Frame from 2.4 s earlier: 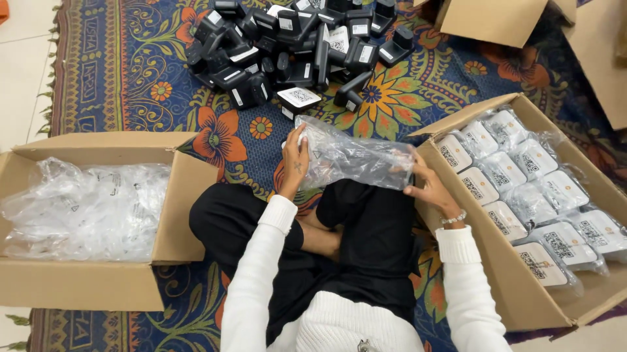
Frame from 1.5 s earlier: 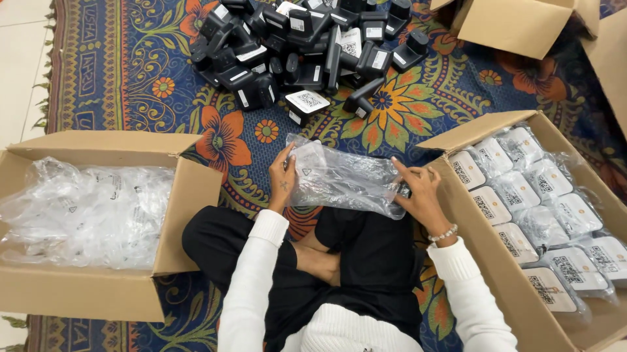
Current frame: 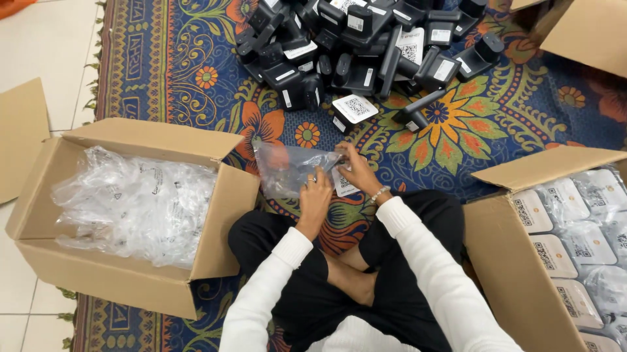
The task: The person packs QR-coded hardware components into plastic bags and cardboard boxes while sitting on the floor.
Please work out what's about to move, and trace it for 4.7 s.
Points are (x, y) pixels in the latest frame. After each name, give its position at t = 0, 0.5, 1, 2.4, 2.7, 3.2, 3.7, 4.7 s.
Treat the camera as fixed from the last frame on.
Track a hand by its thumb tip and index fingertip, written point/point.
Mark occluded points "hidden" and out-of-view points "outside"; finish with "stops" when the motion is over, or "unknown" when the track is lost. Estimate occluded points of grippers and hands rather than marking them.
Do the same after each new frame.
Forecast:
clear plastic bag: (294, 170) (300, 171) (292, 170) (328, 202) (323, 201) (329, 187) (346, 184) (355, 205)
black QR code stand with white face: (345, 179) (340, 184) (357, 212) (369, 211) (371, 216) (354, 210) (365, 202) (356, 210)
left hand: (323, 186)/(321, 173) (310, 181)/(306, 156) (311, 184)/(306, 152) (373, 216)/(374, 189) (352, 206)/(346, 186) (376, 220)/(376, 215) (380, 228)/(380, 224) (362, 208)/(363, 205)
right hand: (337, 168)/(339, 152) (335, 181)/(345, 153) (363, 207)/(368, 195) (390, 216)/(393, 212) (386, 221)/(390, 216) (376, 232)/(377, 217) (379, 230)/(378, 219) (361, 203)/(360, 198)

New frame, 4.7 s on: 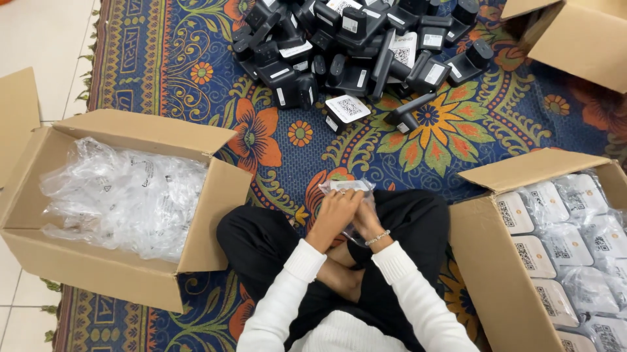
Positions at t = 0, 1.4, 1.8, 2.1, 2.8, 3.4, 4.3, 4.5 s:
clear plastic bag: (348, 196) (353, 186) (354, 185) (356, 193) (355, 182) (345, 188) (480, 241) (526, 257)
black QR code stand with white face: (349, 200) (353, 188) (354, 188) (356, 195) (355, 182) (341, 196) (481, 242) (527, 259)
left hand: (354, 198)/(355, 195) (330, 195)/(326, 190) (332, 184)/(327, 181) (334, 200)/(353, 177) (344, 193)/(334, 194) (334, 203)/(336, 197) (467, 240)/(468, 228) (505, 260)/(501, 238)
right hand: (354, 195)/(353, 190) (376, 189)/(380, 183) (377, 181)/(384, 179) (385, 196)/(371, 181) (368, 199)/(374, 191) (367, 210)/(377, 197) (497, 276)/(518, 268) (566, 297)/(568, 289)

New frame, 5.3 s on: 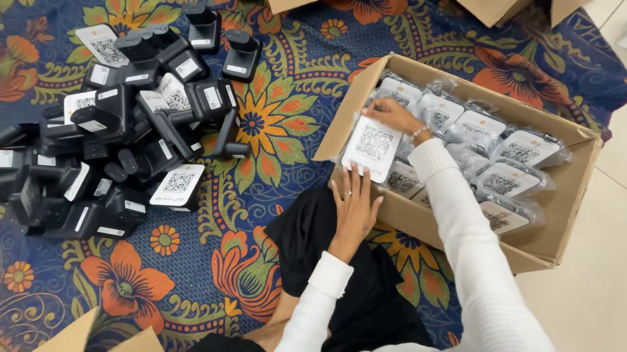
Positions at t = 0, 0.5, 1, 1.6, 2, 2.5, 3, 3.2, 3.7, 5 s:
black QR code stand with white face: (229, 137) (229, 137) (229, 137) (229, 137) (231, 184) (241, 199) (228, 237) (223, 243) (231, 235) (219, 263)
left hand: (380, 198)/(365, 169) (379, 196)/(365, 167) (357, 220)/(341, 191) (273, 277)/(245, 262) (270, 282)/(243, 265) (266, 277)/(236, 264) (245, 295)/(229, 283) outside outside outside
right hand: (363, 114)/(366, 119) (356, 142)/(362, 114) (349, 141)/(357, 114) (234, 175)/(232, 150) (244, 197)/(230, 184) (242, 218)/(240, 201) (226, 243)/(217, 233) (228, 252)/(218, 240) (247, 237)/(234, 225) (230, 285)/(221, 267)

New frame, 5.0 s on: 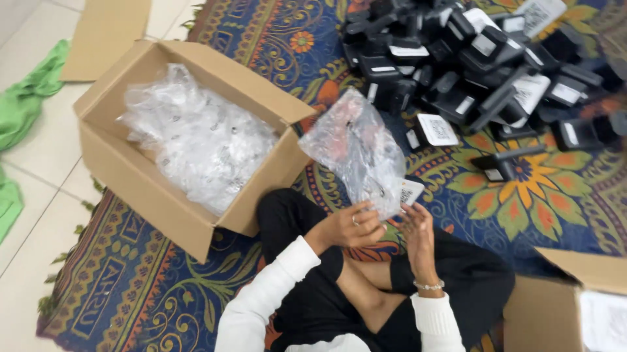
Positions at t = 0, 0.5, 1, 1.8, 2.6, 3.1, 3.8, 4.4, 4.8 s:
clear plastic bag: (357, 152) (424, 226) (440, 245) (458, 277) (457, 284) (474, 285) (456, 260) (466, 268) (451, 241)
left hand: (373, 228)/(380, 228) (400, 220)/(377, 194) (390, 202)/(393, 200) (390, 262)/(392, 243) (393, 256)/(403, 237) (424, 249)/(430, 231) (452, 207)/(447, 210) (466, 215)/(455, 206) (470, 192)/(470, 197)
right hand: (419, 221)/(421, 205) (453, 248)/(456, 238) (501, 280)/(505, 274) (539, 284)/(543, 289) (544, 297)/(541, 295) (548, 285)/(549, 286) (484, 276)/(496, 265) (518, 263)/(517, 265) (504, 239)/(499, 222)

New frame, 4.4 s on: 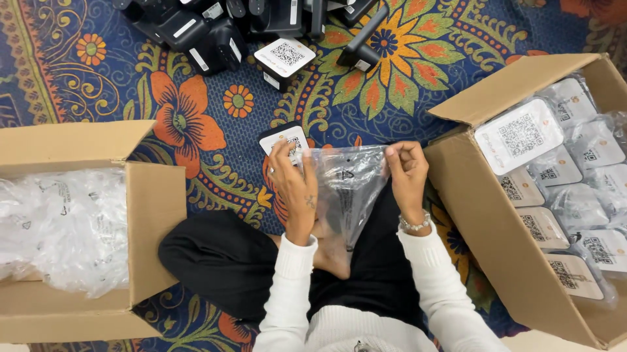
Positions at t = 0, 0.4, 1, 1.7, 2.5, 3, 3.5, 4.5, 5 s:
clear plastic bag: (345, 191) (325, 171) (289, 186) (302, 189) (380, 181) (369, 183) (360, 183) (348, 209) (299, 203)
left hand: (307, 148)/(296, 144) (309, 114)/(315, 118) (243, 127)/(257, 135) (246, 140)/(262, 142) (306, 161)/(303, 158) (310, 167)/(304, 153) (311, 168)/(298, 151) (313, 166)/(307, 148) (253, 174)/(239, 159)
right hand: (389, 150)/(390, 151) (358, 142)/(349, 127) (330, 235)/(331, 212) (334, 183)/(350, 171) (443, 142)/(444, 137) (423, 146)/(428, 143) (418, 173)/(406, 179) (411, 242)/(411, 243) (331, 216)/(336, 176)

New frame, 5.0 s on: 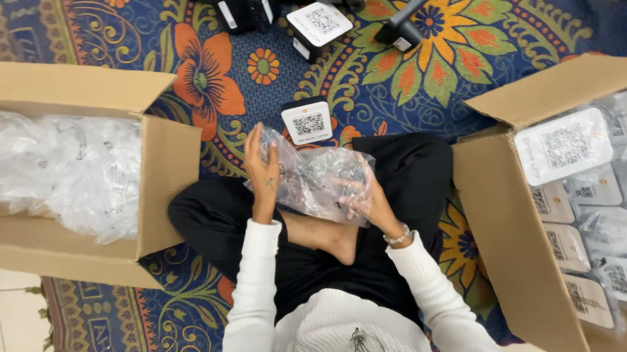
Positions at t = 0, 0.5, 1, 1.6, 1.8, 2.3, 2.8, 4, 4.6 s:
black QR code stand with white face: (307, 121) (307, 121) (307, 121) (307, 121) (307, 121) (307, 121) (307, 121) (390, 164) (347, 193)
clear plastic bag: (315, 181) (264, 208) (231, 191) (227, 175) (247, 177) (211, 227) (204, 211) (214, 192) (215, 200)
left hand: (272, 144)/(260, 126) (199, 196)/(181, 174) (163, 197)/(141, 181) (144, 169)/(121, 152) (170, 152)/(126, 134) (296, 157)/(276, 138) (296, 143)/(283, 146) (327, 219)/(292, 204) (336, 248)/(300, 228)
right hand: (346, 200)/(357, 158) (290, 224)/(258, 175) (345, 184)/(298, 134) (310, 169)/(317, 127) (319, 174)/(334, 127) (294, 195)/(321, 137) (294, 181)/(317, 136) (399, 133)/(390, 118) (336, 153)/(320, 152)

